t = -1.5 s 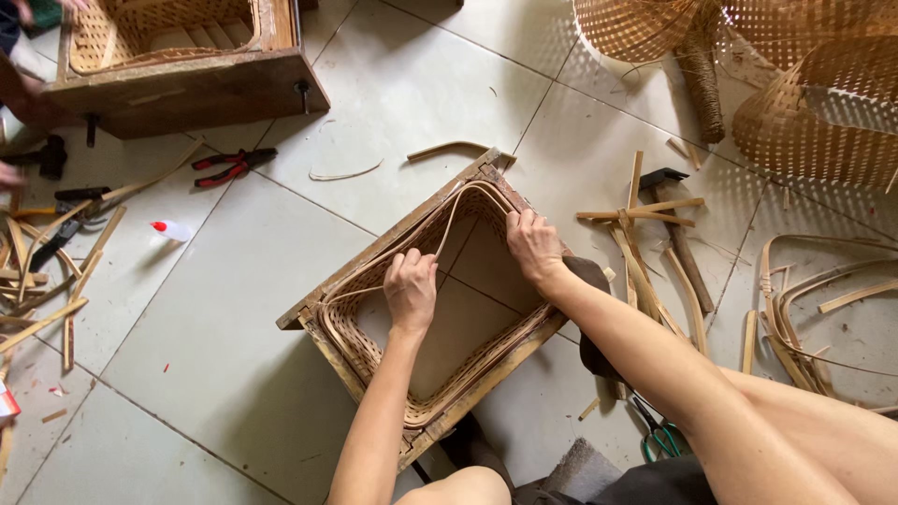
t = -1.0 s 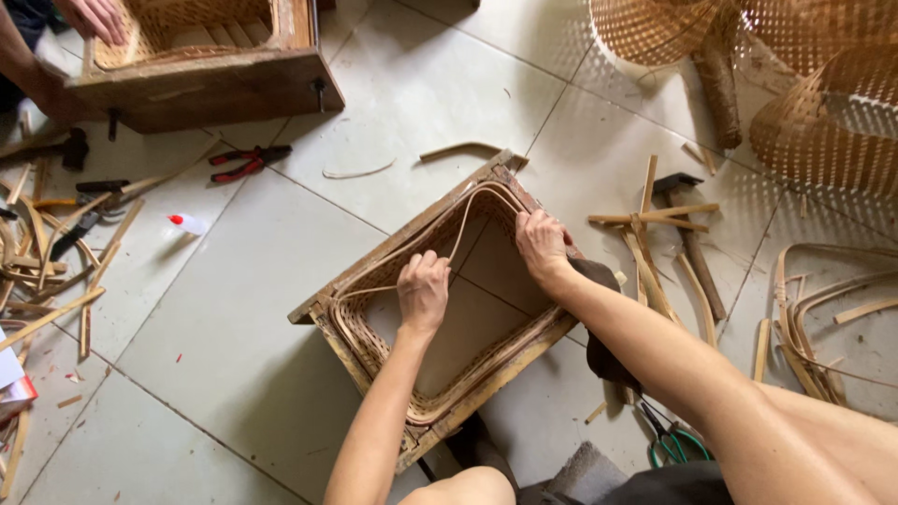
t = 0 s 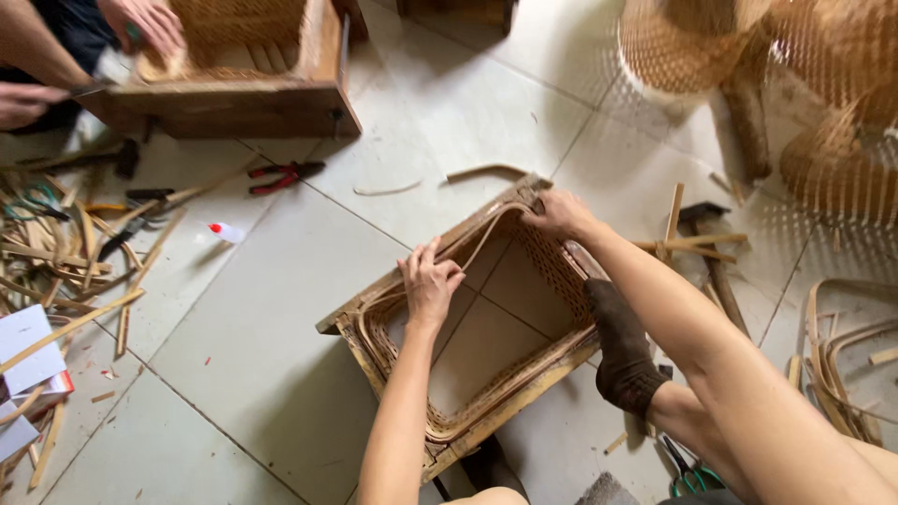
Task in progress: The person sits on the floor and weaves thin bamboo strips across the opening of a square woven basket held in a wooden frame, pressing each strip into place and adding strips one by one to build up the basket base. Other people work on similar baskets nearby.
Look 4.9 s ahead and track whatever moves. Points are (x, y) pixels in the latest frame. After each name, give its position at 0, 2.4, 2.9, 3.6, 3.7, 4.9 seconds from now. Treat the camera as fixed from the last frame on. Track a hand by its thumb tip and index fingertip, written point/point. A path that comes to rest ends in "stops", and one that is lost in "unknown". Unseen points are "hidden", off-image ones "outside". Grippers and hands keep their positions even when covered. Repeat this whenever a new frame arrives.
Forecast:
thin bamboo rim hoop: (471, 255) (475, 273) (473, 271) (472, 271) (472, 271) (454, 275)
left hand: (462, 277)/(457, 271) (476, 273)/(432, 250) (475, 273)/(435, 260) (473, 273)/(437, 266) (472, 275)/(437, 267) (463, 439)/(459, 428)

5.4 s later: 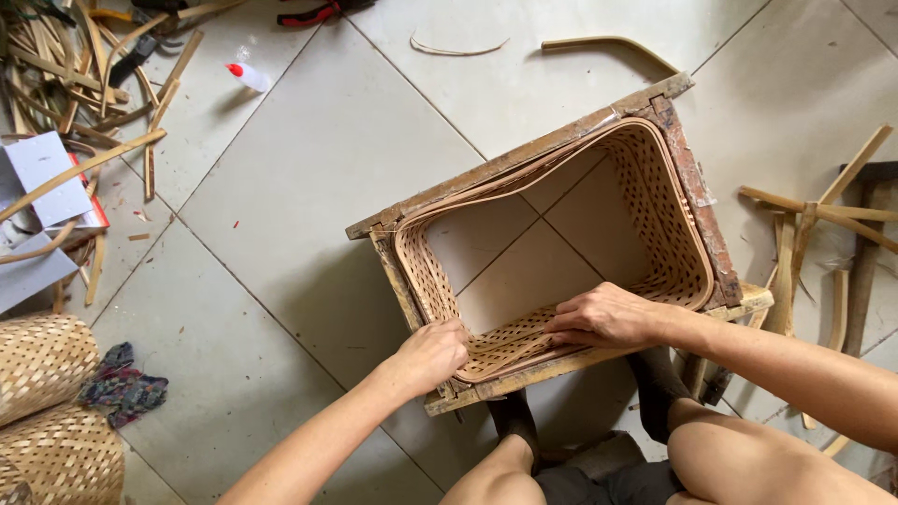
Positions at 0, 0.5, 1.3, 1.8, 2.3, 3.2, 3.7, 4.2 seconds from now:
wooden frame with woven basket: (550, 252) (556, 248) (554, 247) (540, 250) (531, 253) (526, 262) (440, 189) (459, 176)
thin bamboo rim hoop: (526, 182) (526, 182) (523, 185) (514, 184) (522, 184) (528, 180) (564, 225) (564, 225)
long bamboo strip: hidden hidden hidden hidden hidden hidden (775, 322) (731, 316)
left hand: (454, 363)/(450, 363) (432, 314)/(404, 286) (410, 246)/(404, 243) (414, 256)/(376, 235) (574, 360)/(563, 309) (565, 365)/(555, 328) (429, 300)/(442, 246) (518, 270)/(515, 227)
right hand: (558, 342)/(553, 329) (496, 301)/(494, 288) (508, 202)/(503, 190) (532, 206)/(520, 186) (581, 285)/(570, 271) (402, 310)/(419, 302) (755, 248)/(756, 239) (738, 314)/(751, 302)

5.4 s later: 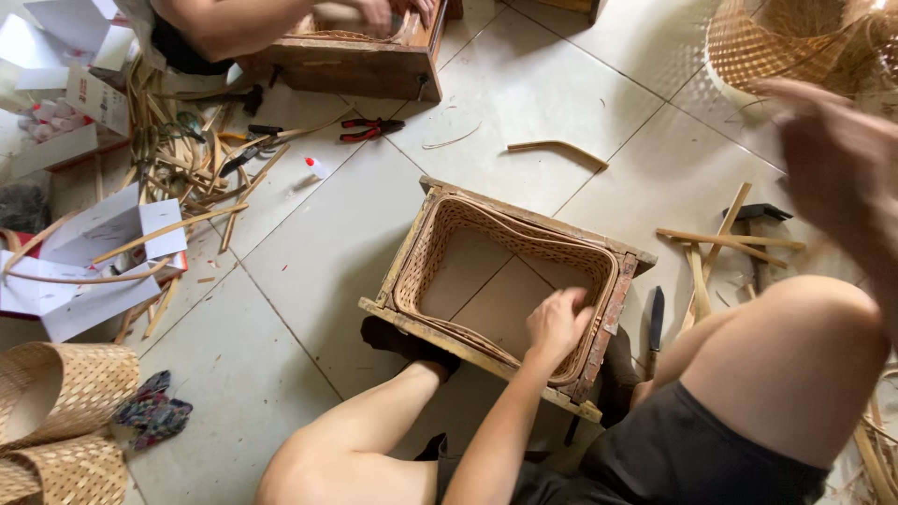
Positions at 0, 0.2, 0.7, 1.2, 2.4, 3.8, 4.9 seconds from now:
wooden frame with woven basket: (502, 292) (504, 293) (497, 289) (497, 300) (491, 313) (489, 308) (502, 284)
long bamboo strip: (800, 112) (540, 120) (497, 172) (499, 212) (518, 236) (511, 241) (511, 241)
long bamboo strip: (723, 231) (723, 231) (723, 231) (723, 231) (723, 231) (694, 224) (494, 263)
left hand: (590, 312)/(581, 302) (609, 278)/(599, 252) (581, 291)/(575, 266) (581, 294)/(576, 277) (544, 284)/(544, 289) (577, 380)/(569, 359) (568, 336)/(549, 307)
right hand: (763, 137)/(754, 129) (546, 139)/(554, 131) (463, 190)/(474, 189) (460, 211)/(465, 199) (524, 203)/(521, 192) (685, 218)/(696, 213) (422, 233)/(435, 226)

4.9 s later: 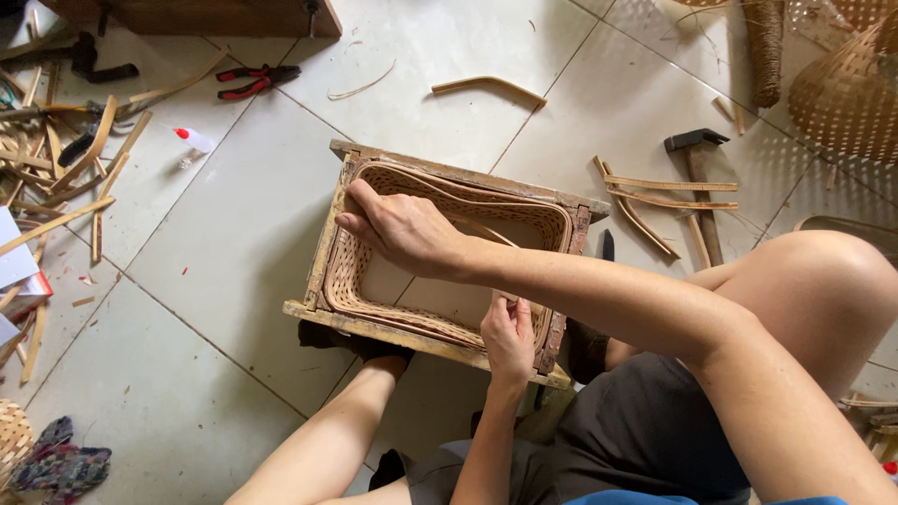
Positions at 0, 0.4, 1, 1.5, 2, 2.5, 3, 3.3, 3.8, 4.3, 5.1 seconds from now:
wooden frame with woven basket: (449, 260) (449, 260) (449, 260) (449, 260) (459, 260) (427, 210) (436, 172) (412, 185) (401, 230) (415, 237) (424, 228)
hammer with wooden handle: (703, 199) (703, 199) (703, 199) (703, 199) (703, 199) (703, 199) (703, 199) (703, 199) (703, 199) (687, 215) (672, 165)
long bamboo strip: (438, 252) (438, 252) (431, 272) (433, 255) (440, 175) stops
left hand: (524, 299)/(501, 270) (526, 299)/(512, 281) (512, 291)/(516, 290) (513, 270)/(517, 271) (470, 204)/(470, 189) outside (413, 298)/(397, 221) (407, 282)/(409, 237) (428, 331)/(416, 289) (462, 322)/(445, 276) (486, 303)/(457, 279)
right hand: (344, 219)/(360, 205) (340, 233)/(357, 219) (378, 259)/(375, 240) (392, 252)/(379, 233) (550, 380)/(524, 339) (525, 305)/(506, 276) (599, 139)/(593, 107) (635, 228)/(633, 217) (650, 269)/(655, 259) (658, 198)/(693, 181) (658, 175)/(658, 169)

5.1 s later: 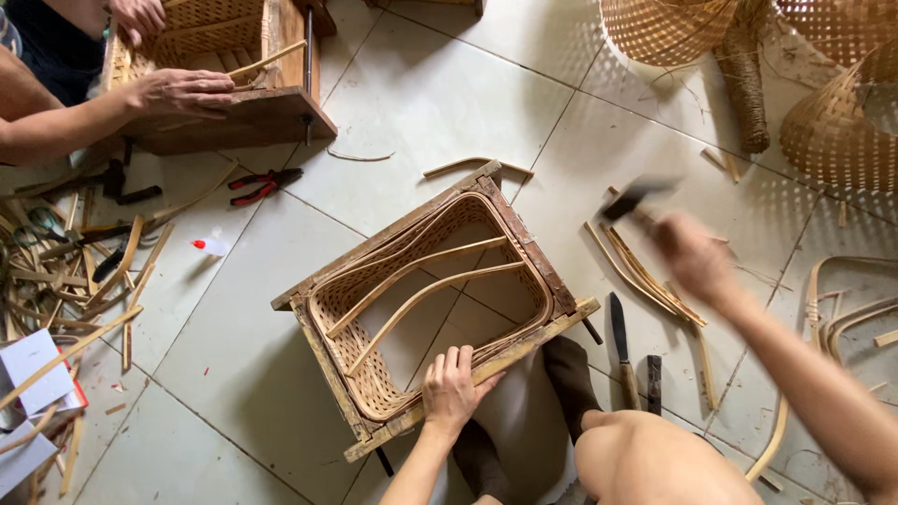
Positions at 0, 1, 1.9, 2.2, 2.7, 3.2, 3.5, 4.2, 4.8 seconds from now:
wooden frame with woven basket: (428, 306) (435, 304) (436, 304) (446, 301) (445, 298) (450, 295) (453, 293) (424, 314) (429, 312)
hammer with wooden handle: (662, 236) (611, 297) (589, 269) (524, 214) (391, 279) (384, 277) (416, 345) (673, 195) (692, 215)
left hand: (498, 374)/(467, 353) (504, 374)/(471, 353) (507, 372)/(475, 354) (514, 373)/(482, 354) (522, 371)/(489, 353) (526, 372)/(494, 352) (530, 371)/(497, 345) (499, 396)/(471, 362) (499, 405)/(477, 374)
right hand: (656, 233)/(655, 226) (573, 284)/(571, 258) (566, 263)/(560, 240) (515, 207)/(503, 181) (364, 283)/(321, 263) (368, 271)/(336, 251) (399, 361)/(362, 355) (660, 197)/(677, 176) (618, 195)/(620, 192)

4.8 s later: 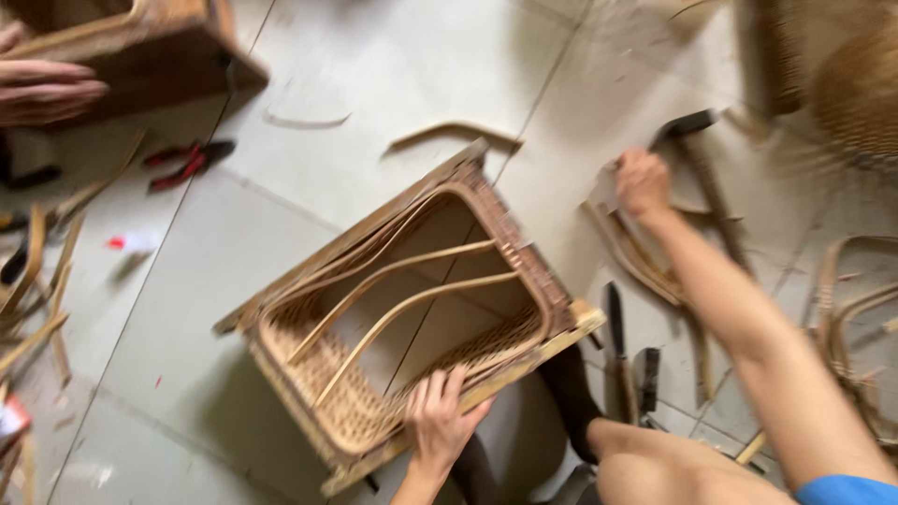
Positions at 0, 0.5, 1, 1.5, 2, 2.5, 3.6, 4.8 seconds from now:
thin bamboo rim hoop: (365, 264) (365, 264) (365, 264) (365, 264) (365, 264) (368, 256) (368, 245) (376, 256)
short bamboo strip: (648, 203) (523, 239) (476, 284) (479, 286) (483, 286) (484, 288) (484, 309) (484, 309)
short bamboo strip: (645, 260) (645, 260) (645, 260) (645, 260) (645, 260) (645, 260) (645, 260) (456, 297)
left hand: (487, 399)/(462, 369) (495, 391)/(475, 368) (503, 388)/(477, 365) (488, 376)/(479, 371) (460, 330)/(446, 318) (406, 242)/(398, 221) (398, 239)/(384, 225) (476, 399)/(451, 388)
right hand: (615, 156)/(617, 152) (486, 169)/(479, 169) (426, 199)/(428, 207) (431, 203)/(431, 211) (438, 209)/(441, 221) (436, 211)/(448, 220) (424, 230)/(425, 218) (418, 219)/(418, 221)

